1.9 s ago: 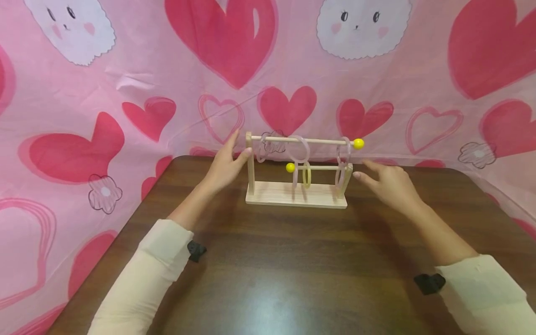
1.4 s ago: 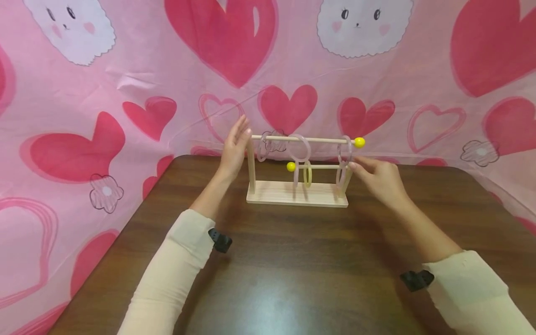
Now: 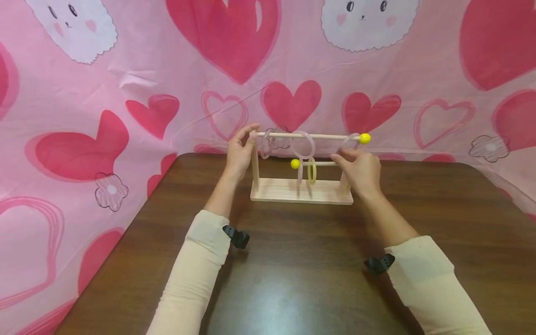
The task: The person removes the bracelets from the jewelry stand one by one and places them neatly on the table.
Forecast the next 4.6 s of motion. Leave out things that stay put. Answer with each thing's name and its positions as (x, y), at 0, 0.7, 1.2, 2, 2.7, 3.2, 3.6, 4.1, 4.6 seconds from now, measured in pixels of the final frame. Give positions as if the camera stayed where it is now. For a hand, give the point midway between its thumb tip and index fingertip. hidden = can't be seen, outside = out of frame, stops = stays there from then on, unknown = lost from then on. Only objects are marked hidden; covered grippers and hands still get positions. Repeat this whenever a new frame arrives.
translucent mauve bangle: (349, 145) (348, 144) (346, 140) (356, 135) (368, 134) (372, 133) (380, 133) (380, 129) (363, 136)
right hand: (338, 152) (349, 151) (354, 146) (364, 142) (369, 142) (373, 141) (384, 141) (388, 138) (376, 141)

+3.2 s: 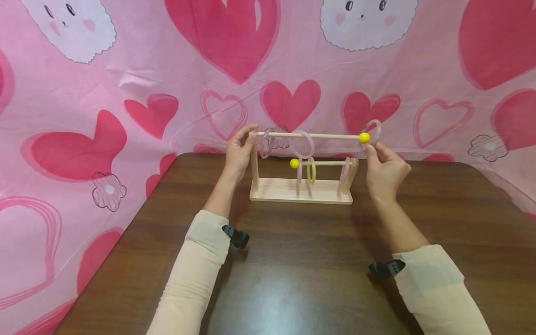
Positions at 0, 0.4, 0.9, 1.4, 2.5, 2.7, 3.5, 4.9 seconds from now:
translucent mauve bangle: (371, 133) (379, 132) (379, 129) (363, 136) (306, 175) (302, 180) (284, 205) (278, 226)
right hand: (373, 141) (383, 140) (387, 138) (375, 141) (321, 175) (316, 179) (298, 200) (288, 218)

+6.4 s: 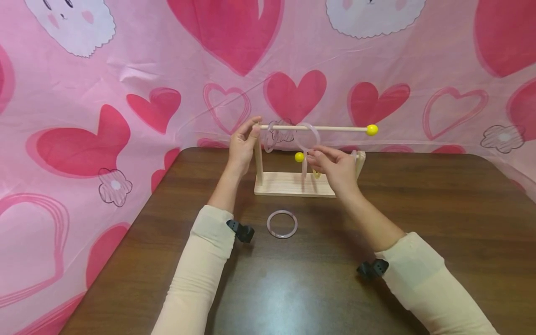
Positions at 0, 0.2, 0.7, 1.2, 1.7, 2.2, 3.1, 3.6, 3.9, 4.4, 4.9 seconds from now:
milky pale pink bangle: (308, 138) (308, 138) (307, 138) (306, 138) (306, 138) (306, 136) (316, 135) (325, 134) (330, 134) (334, 133) (345, 130)
right hand: (315, 149) (325, 143) (324, 138) (318, 138) (318, 139) (319, 136) (329, 136) (337, 136) (342, 136) (346, 136) (357, 132)

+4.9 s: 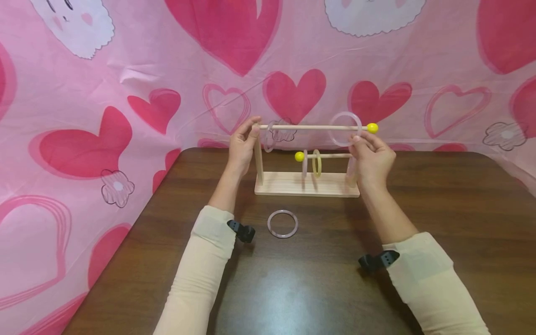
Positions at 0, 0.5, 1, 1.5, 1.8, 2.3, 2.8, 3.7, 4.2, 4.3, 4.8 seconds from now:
milky pale pink bangle: (345, 129) (353, 129) (361, 128) (368, 131) (369, 133) (369, 139) (363, 146) (345, 157) (335, 164) (332, 169) (322, 192)
right hand: (357, 132) (365, 132) (372, 132) (379, 133) (382, 137) (381, 143) (376, 150) (359, 158) (349, 165) (347, 168) (334, 185)

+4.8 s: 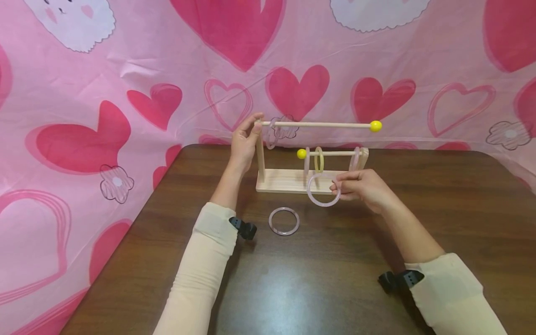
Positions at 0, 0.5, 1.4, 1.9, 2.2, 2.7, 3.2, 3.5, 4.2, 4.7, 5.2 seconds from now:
milky pale pink bangle: (324, 190) (322, 211) (322, 217) stops
right hand: (337, 183) (334, 200) (331, 207) (331, 206) (334, 204) (330, 186) (319, 172) (305, 166) (279, 145) (273, 152) (269, 151)

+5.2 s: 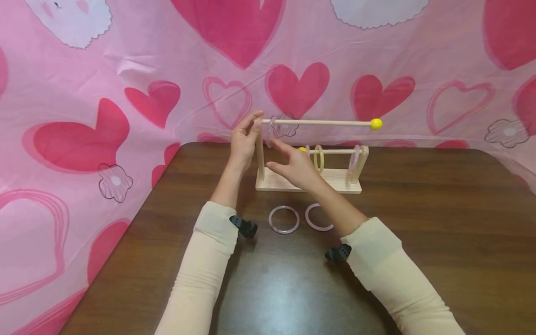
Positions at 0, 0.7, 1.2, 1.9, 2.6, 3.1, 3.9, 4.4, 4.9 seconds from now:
translucent pink-purple bangle: (271, 131) (287, 133) (288, 132) (296, 131) (307, 130) (314, 130) (327, 128) (336, 126) (346, 126)
right hand: (269, 150) (287, 141) (296, 139) (303, 137) (312, 135) (320, 133) (332, 132) (342, 133) (353, 133)

